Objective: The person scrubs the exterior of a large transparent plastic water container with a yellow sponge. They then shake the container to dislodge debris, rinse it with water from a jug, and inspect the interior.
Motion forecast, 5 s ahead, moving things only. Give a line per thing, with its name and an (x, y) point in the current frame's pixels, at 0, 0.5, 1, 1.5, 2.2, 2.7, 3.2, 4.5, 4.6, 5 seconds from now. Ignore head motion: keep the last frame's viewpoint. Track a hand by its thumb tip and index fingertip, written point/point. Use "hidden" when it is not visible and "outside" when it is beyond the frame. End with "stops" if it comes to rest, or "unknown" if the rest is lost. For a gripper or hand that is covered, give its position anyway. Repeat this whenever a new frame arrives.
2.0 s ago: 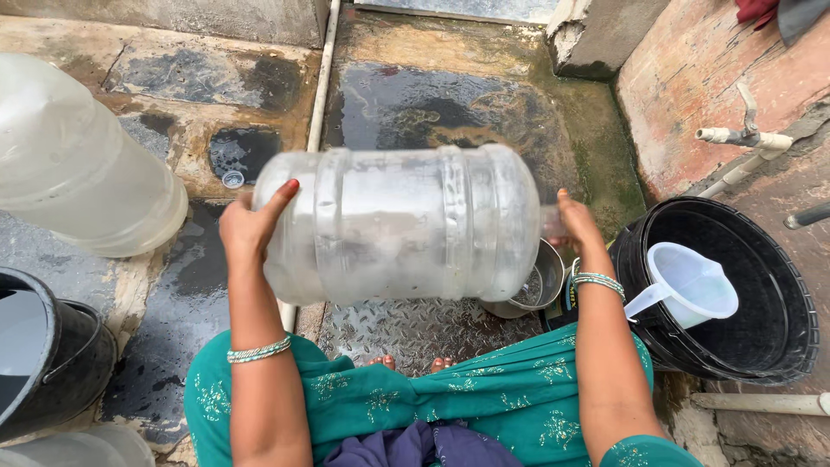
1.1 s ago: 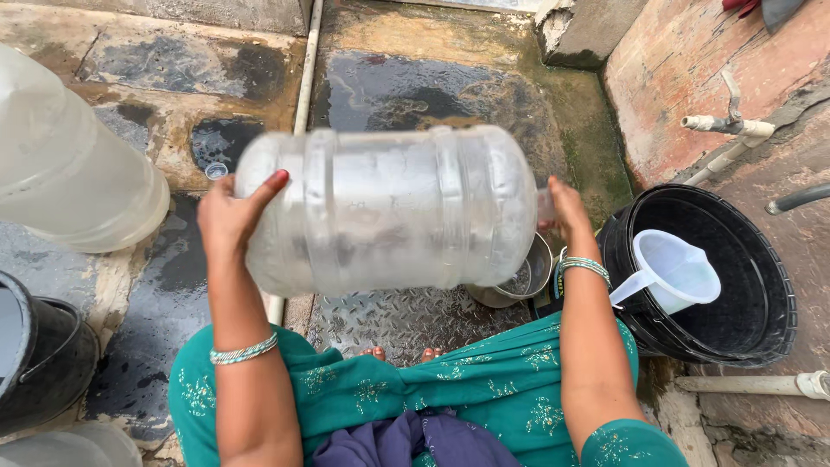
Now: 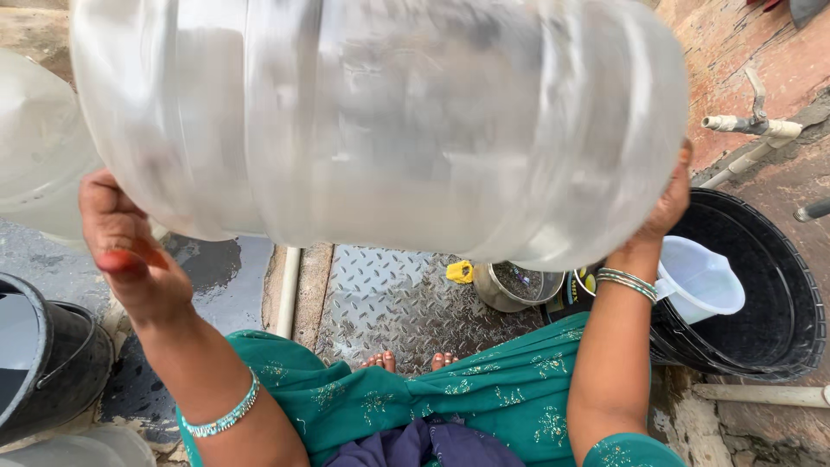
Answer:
large transparent plastic water container: (383, 123) (404, 211) (388, 131) (396, 247) (405, 195) (404, 123) (390, 254) (721, 42) (690, 21) (550, 82)
left hand: (145, 256)/(141, 176) (301, 188)/(260, 191) (177, 312)/(112, 184) (297, 195)/(255, 208) (293, 186)/(251, 185) (201, 268)/(145, 166) (300, 197)/(259, 220) unknown
right hand: (674, 159)/(655, 145) (567, 190)/(558, 202) (710, 184)/(668, 149) (547, 194)/(538, 212) (580, 189)/(563, 209) (694, 177)/(653, 150) (541, 214)/(534, 234) (501, 145)/(480, 137) (505, 144)/(485, 133) (528, 158)/(511, 146)

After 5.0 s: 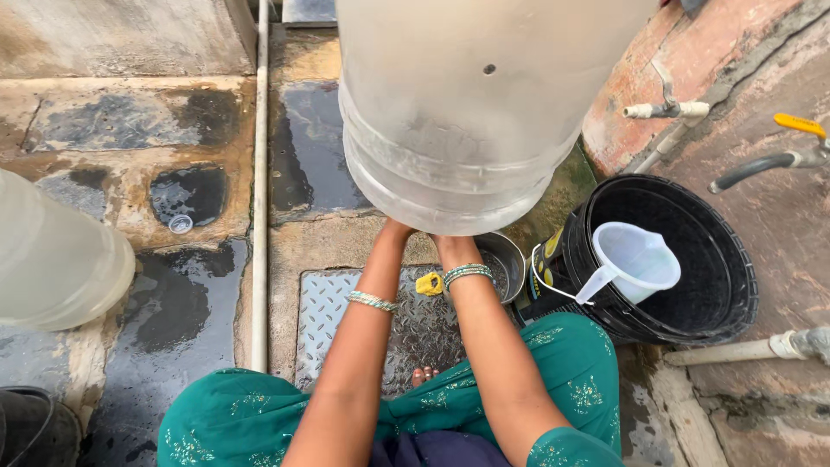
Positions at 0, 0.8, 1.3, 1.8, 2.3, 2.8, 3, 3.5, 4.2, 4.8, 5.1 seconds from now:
large transparent plastic water container: (473, 97) (502, 139) (517, 112) (543, 112) (557, 115) (514, 134) (501, 148) (516, 152) (542, 126) (403, 147) (337, 158)
left hand: (442, 239)/(396, 177) (523, 224)/(489, 169) (520, 213)/(493, 165) (509, 217)/(494, 181) (536, 220)/(525, 189) (524, 215)/(514, 191) (520, 214)/(511, 192) (524, 217)/(518, 198) (527, 212)/(521, 194) (517, 226)/(507, 210) (509, 174)/(502, 165)
right hand: (466, 170)/(450, 161) (521, 227)/(516, 222) (539, 198)/(527, 185) (533, 189)/(522, 178) (543, 207)/(531, 197) (520, 213)/(508, 208) (524, 219)/(508, 212) (527, 218)/(512, 207) (537, 186)/(521, 175) (530, 207)/(516, 198) (548, 218)/(535, 210)

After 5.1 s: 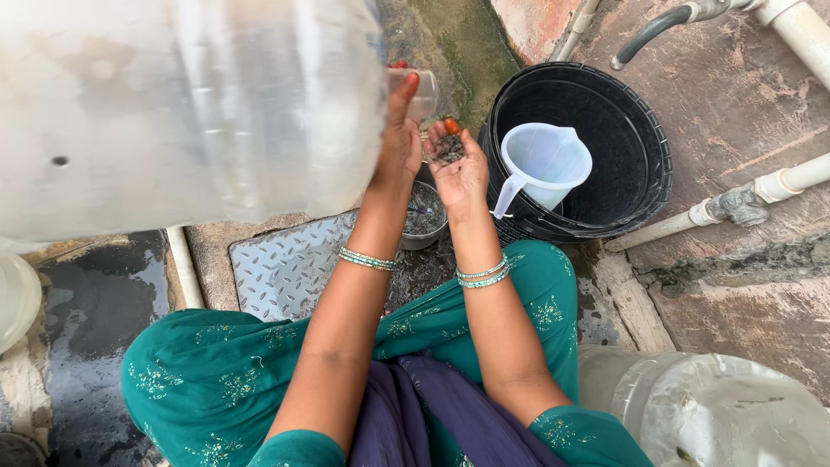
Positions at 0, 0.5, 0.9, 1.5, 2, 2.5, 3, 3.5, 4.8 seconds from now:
large transparent plastic water container: (188, 110) (259, 172) (258, 161) (258, 141) (245, 148) (243, 180) (262, 185) (260, 180) (270, 179)
translucent white plastic jug: (543, 165) (543, 165) (587, 136) (550, 194) (516, 152) (502, 52) (259, 19) (252, 12) (212, 21)
left hand: (400, 93)/(396, 83) (196, 111)/(253, 82) (180, 125)/(246, 150) (276, 133)/(219, 109) (260, 125)/(205, 103) (254, 119)/(205, 99) (282, 122)/(232, 97) (282, 121)/(239, 105) (299, 142)/(229, 105)
right hand: (464, 134)/(450, 127) (454, 161)/(490, 105) (581, 180)/(591, 171) (520, 227)/(524, 224) (506, 189)/(514, 184) (502, 84)/(524, 78) (310, 83)/(319, 74) (302, 54)/(320, 45) (297, 54)/(304, 44)

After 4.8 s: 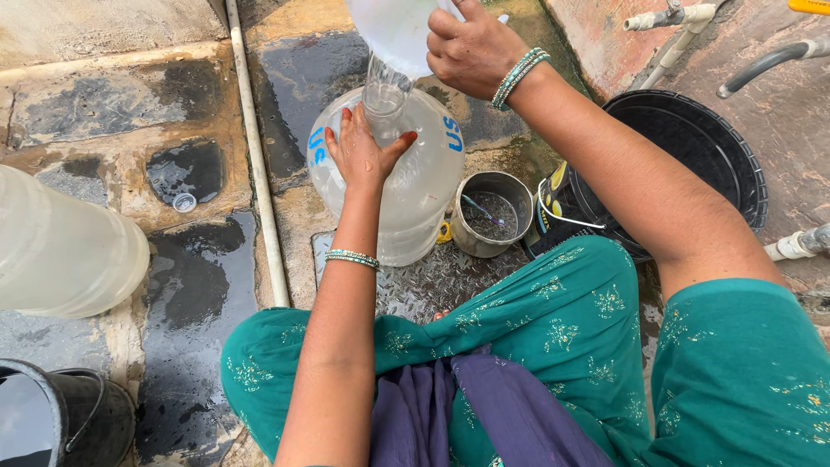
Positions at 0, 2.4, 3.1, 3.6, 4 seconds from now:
large transparent plastic water container: (386, 171) (367, 65) (322, 67) (383, 178) (332, 63)
translucent white plastic jug: (402, 29) (647, 183) stops
left hand: (417, 141)/(361, 104) (175, 182)/(159, 134) (122, 128)/(126, 102) (278, 143)/(241, 167) (126, 139)/(145, 108)
right hand: (450, 61)/(457, 54) outside (550, 86)/(537, 80) (525, 127)/(509, 144) (541, 72)/(521, 70)

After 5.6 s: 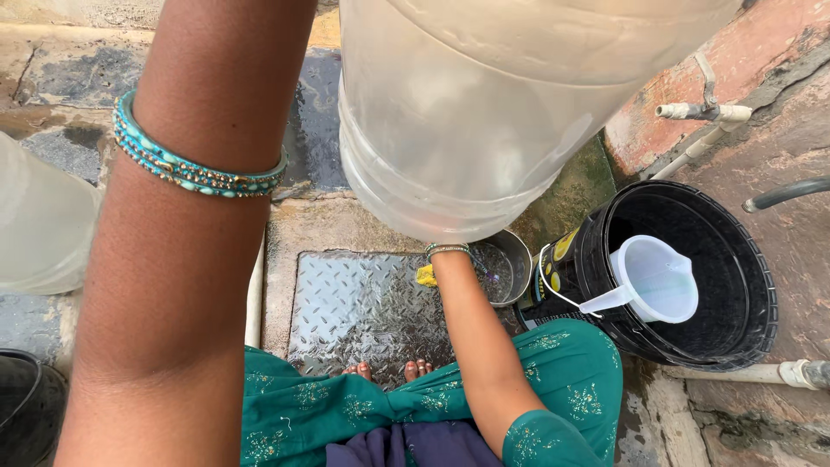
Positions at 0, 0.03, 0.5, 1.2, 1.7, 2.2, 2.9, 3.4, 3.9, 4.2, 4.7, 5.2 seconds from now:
large transparent plastic water container: hidden hidden hidden hidden (589, 134) (623, 155) (579, 160) (578, 124) (633, 160) (575, 137) (642, 147) (579, 74)

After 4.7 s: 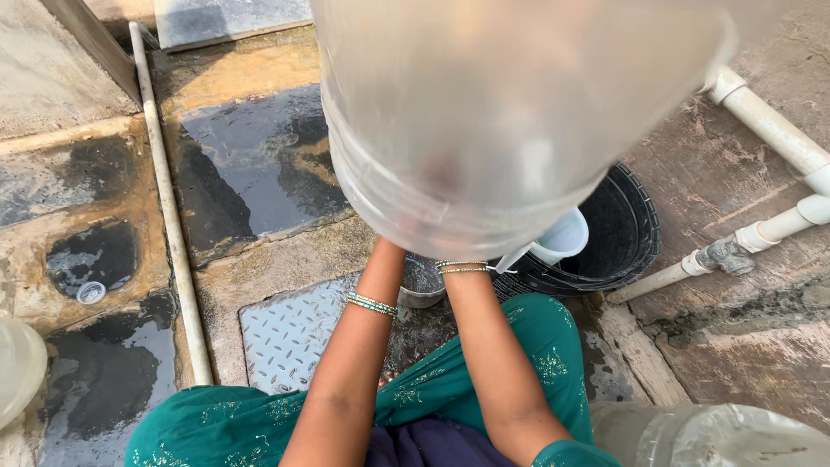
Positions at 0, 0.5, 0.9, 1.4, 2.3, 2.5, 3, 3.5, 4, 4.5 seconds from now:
large transparent plastic water container: (499, 114) (425, 68) (415, 80) (398, 82) (307, 74) (283, 53) (275, 101) (10, 191) (341, 88) (259, 129)
left hand: (443, 179)/(433, 170) (463, 173)/(453, 165) (436, 176)/(426, 170) (327, 126)/(348, 120) (269, 188)/(291, 174) (263, 189)/(291, 172) (235, 183)/(255, 168) outside outside/(49, 138) outside/(30, 139)
right hand: (458, 178)/(444, 167) (449, 170)/(437, 163) (436, 176)/(419, 172) (418, 167)/(414, 152) (269, 169)/(278, 134) (258, 166)/(266, 127) (244, 199)/(254, 159) (259, 222)/(258, 169) (294, 176)/(299, 144) (275, 190)/(278, 157)

